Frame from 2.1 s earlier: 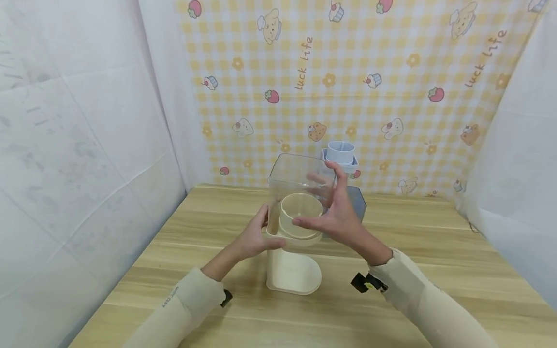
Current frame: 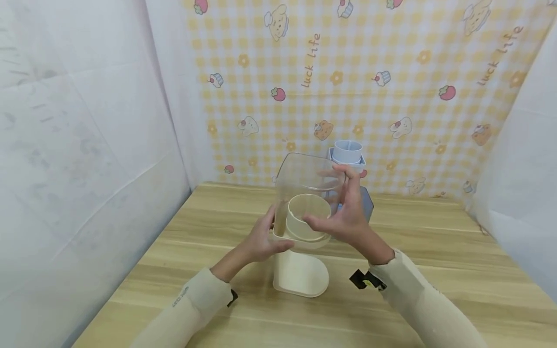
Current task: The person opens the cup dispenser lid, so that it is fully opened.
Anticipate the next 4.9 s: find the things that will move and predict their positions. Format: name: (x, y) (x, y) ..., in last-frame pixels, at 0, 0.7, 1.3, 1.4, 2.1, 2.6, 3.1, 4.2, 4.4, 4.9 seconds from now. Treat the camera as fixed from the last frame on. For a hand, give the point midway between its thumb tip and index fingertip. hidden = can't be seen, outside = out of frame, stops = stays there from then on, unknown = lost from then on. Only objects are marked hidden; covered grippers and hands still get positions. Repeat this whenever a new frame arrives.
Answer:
clear plastic dispenser lid: (308, 196) (310, 194) (308, 194) (310, 193) (311, 194) (318, 183) (351, 161) (379, 221) (372, 238) (344, 264)
cream cup dispenser base: (301, 247) (301, 245) (301, 245) (301, 246) (304, 245) (301, 246) (300, 244) (291, 235) (290, 234) (285, 227)
left hand: (290, 224) (291, 223) (290, 222) (291, 222) (293, 222) (291, 223) (284, 216) (272, 210) (269, 209) (258, 202)
right hand: (317, 191) (320, 182) (321, 182) (322, 179) (319, 188) (326, 176) (362, 163) (405, 220) (394, 232) (362, 257)

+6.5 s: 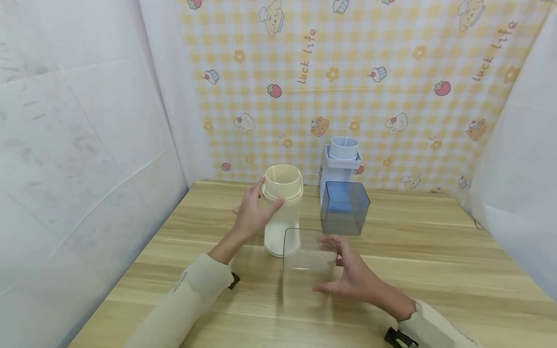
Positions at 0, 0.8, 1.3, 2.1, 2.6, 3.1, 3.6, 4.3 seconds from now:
clear plastic dispenser lid: (309, 267) (306, 250) (303, 239) (300, 224) (297, 218) (294, 209) (290, 202) (289, 199)
cream cup dispenser base: (282, 210) (281, 194) (280, 186) (280, 176) (281, 172) stops
left hand: (271, 188) (269, 172) (267, 165) (269, 155) (270, 152) (273, 150) stops
right hand: (315, 265) (310, 246) (307, 236) (304, 221) (300, 213) (297, 206) (291, 199) (307, 185)

